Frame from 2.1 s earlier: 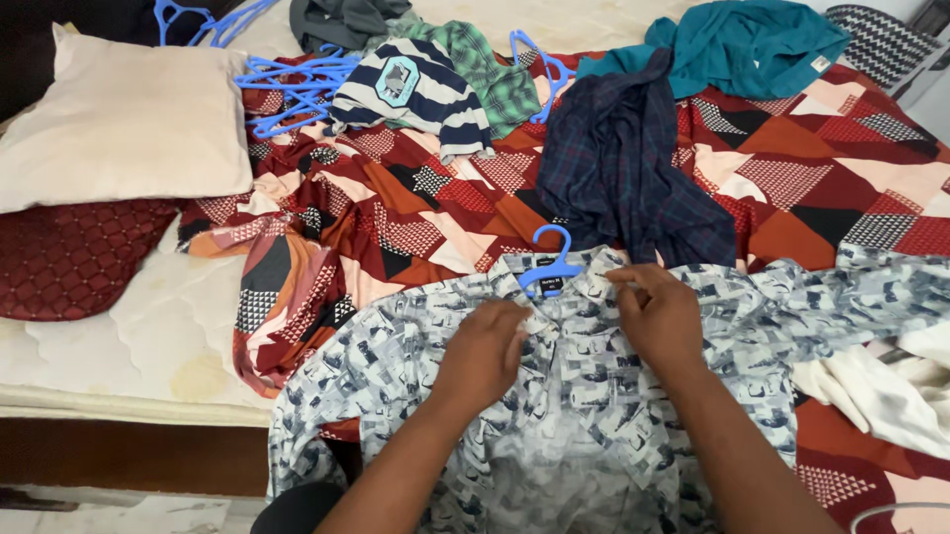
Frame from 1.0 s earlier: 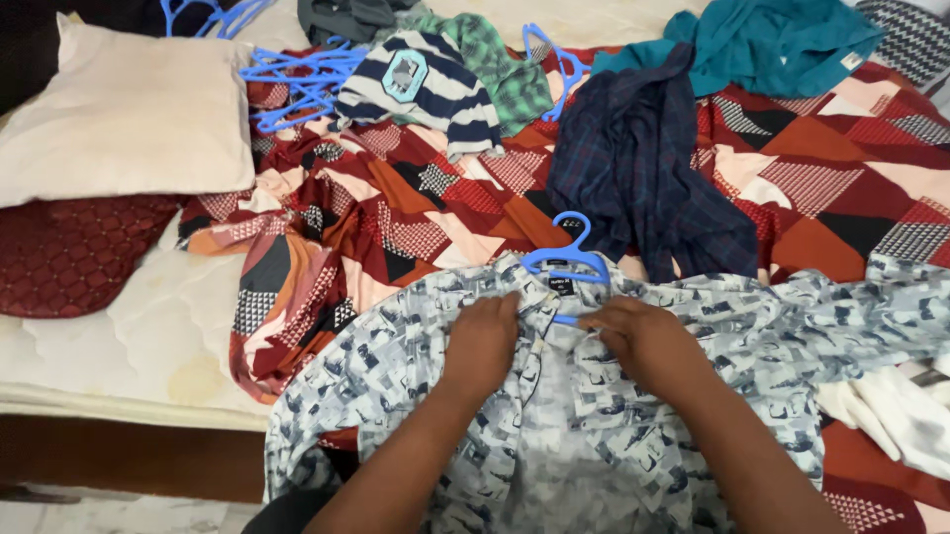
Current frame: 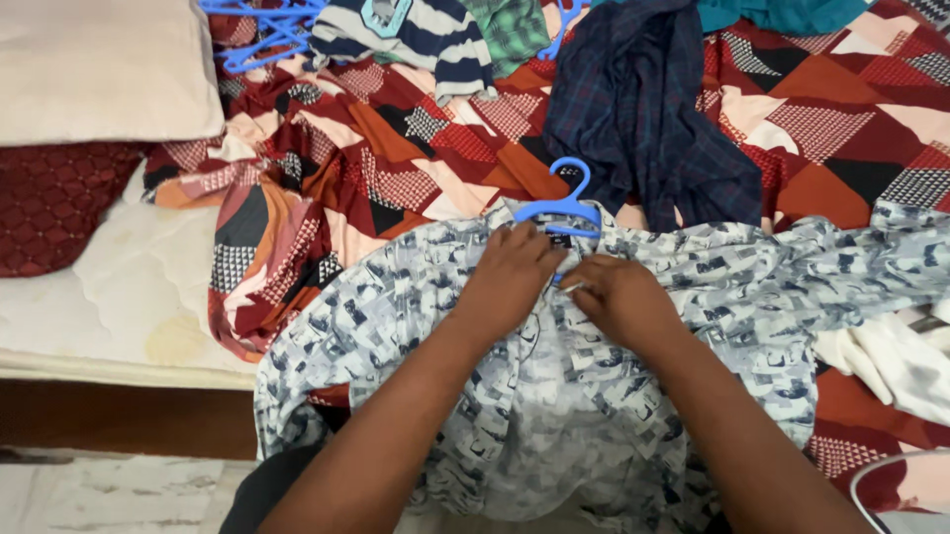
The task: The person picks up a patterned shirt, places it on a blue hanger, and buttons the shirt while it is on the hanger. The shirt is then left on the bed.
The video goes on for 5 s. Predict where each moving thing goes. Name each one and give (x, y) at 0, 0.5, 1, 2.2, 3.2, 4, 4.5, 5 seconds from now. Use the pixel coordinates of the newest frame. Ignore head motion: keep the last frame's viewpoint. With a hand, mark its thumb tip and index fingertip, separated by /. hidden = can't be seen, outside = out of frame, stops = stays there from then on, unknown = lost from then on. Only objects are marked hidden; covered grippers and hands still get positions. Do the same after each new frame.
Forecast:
left hand: (543, 273)/(561, 254) (544, 287)/(549, 289) (532, 294)/(555, 281) (532, 282)/(538, 275) (540, 277)/(543, 259) (536, 274)/(543, 257) (547, 291)/(546, 256) (539, 288)/(535, 245)
right hand: (574, 296)/(567, 285) (570, 291)/(564, 280) (574, 289)/(570, 278) (563, 293)/(557, 281) (549, 296)/(552, 285) stops

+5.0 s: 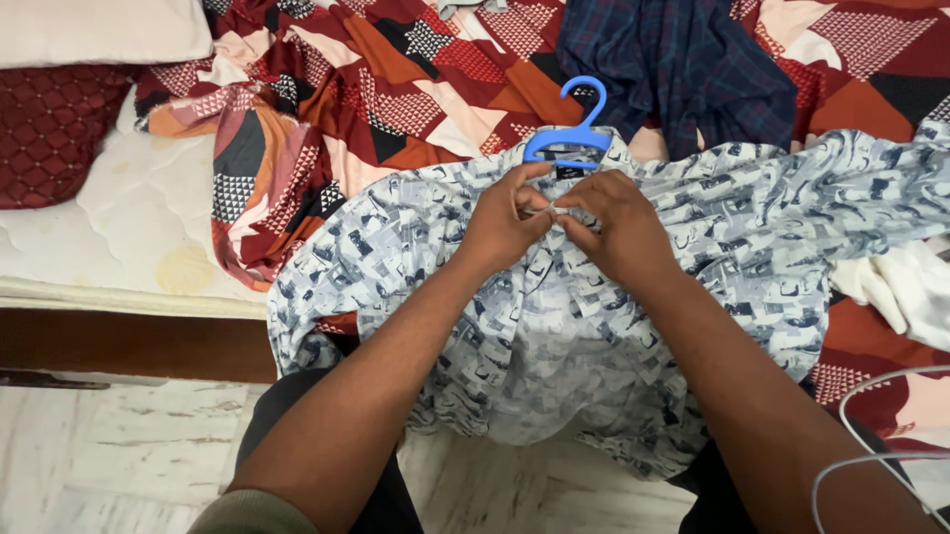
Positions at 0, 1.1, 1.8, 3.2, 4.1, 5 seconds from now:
left hand: (549, 217)/(546, 171) (559, 219)/(557, 202) (554, 216)/(551, 204) (564, 219)/(561, 192) (556, 211)/(558, 184) (556, 194)/(546, 168)
right hand: (560, 226)/(562, 206) (570, 216)/(574, 199) (572, 219)/(573, 202) (576, 218)/(575, 206) (572, 207)/(576, 194) (584, 203)/(597, 204)

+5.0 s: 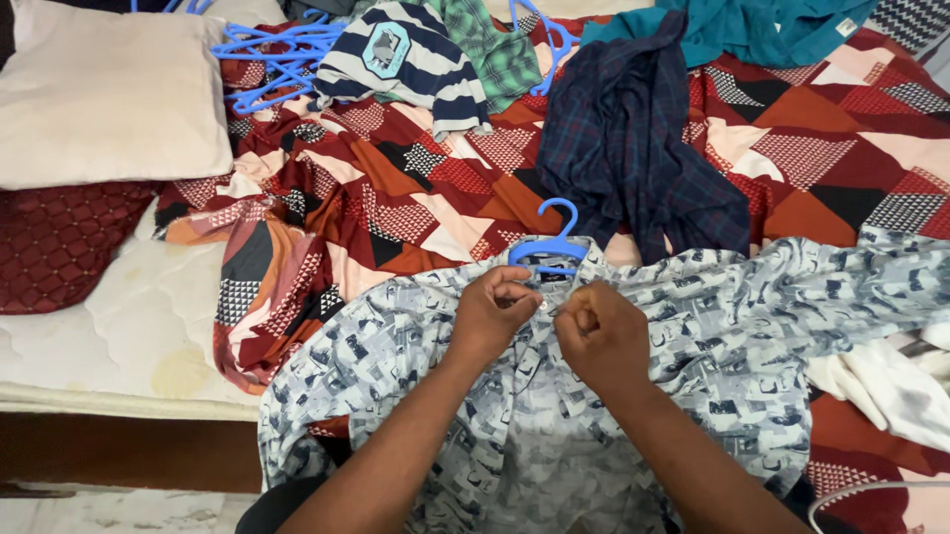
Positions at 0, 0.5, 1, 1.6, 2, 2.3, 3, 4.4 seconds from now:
left hand: (538, 298)/(528, 274) (536, 303)/(536, 275) (510, 294)/(512, 280) (523, 340)/(526, 272) (528, 321)/(517, 289) (535, 336)/(537, 317) (532, 337)/(533, 324) (542, 345)/(542, 331)
right hand: (563, 309)/(575, 311) (541, 324)/(549, 305) (574, 290)/(587, 285) (544, 330)/(549, 267) (538, 335)/(554, 268) (552, 335)/(558, 318) (542, 349)/(556, 320) (573, 343)/(585, 309)

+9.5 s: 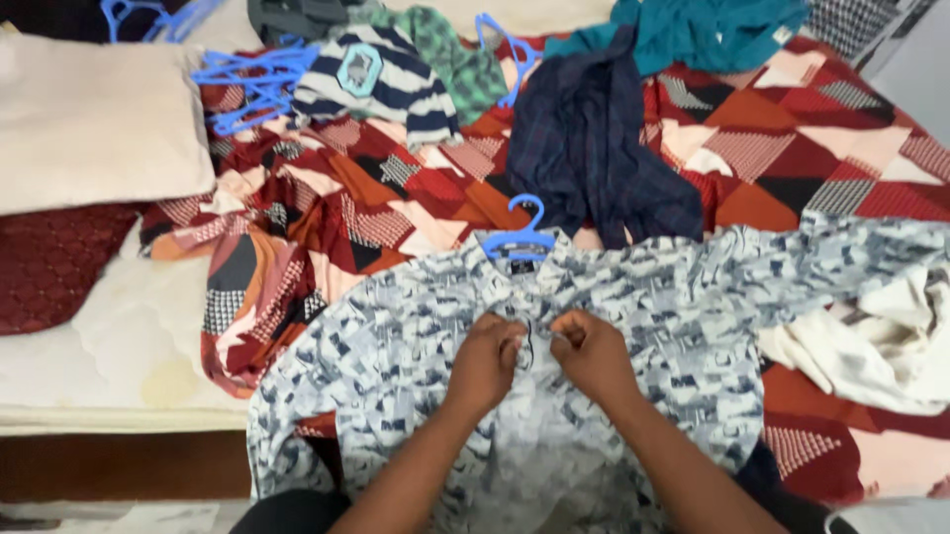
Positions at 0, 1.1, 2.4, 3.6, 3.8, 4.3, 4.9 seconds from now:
left hand: (513, 344)/(522, 332) (518, 338)/(523, 327) (522, 333)/(518, 330) (514, 340)/(519, 312) (518, 338)/(524, 316) (519, 336)/(522, 322) (513, 336)/(521, 324)
right hand: (554, 342)/(556, 331) (546, 333)/(548, 321) (533, 334)/(537, 333) (535, 339)/(534, 330) (533, 347)/(532, 330) (531, 344)/(532, 328) (535, 338)/(538, 322)

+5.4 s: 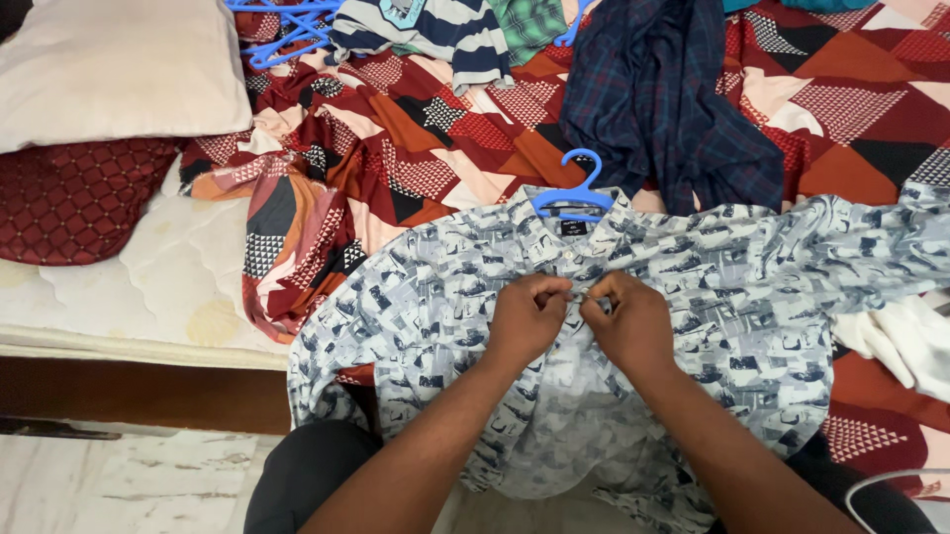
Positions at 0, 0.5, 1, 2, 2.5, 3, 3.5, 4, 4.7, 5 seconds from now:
left hand: (560, 297)/(569, 286) (565, 297)/(571, 291) (566, 292)/(563, 283) (549, 399)/(518, 385) (498, 394)/(493, 389) (481, 416)/(478, 420) (539, 422)/(539, 418) (577, 380)/(586, 336) (542, 330)/(540, 310) (466, 233)/(464, 227)
right hand: (587, 303)/(596, 300) (588, 299)/(586, 289) (605, 300)/(591, 294) (624, 349)/(649, 354) (681, 415)/(706, 397) (685, 449)/(681, 445) (776, 391)/(821, 372) (825, 431)/(828, 415) (802, 328)/(790, 325) (772, 239)/(778, 229)

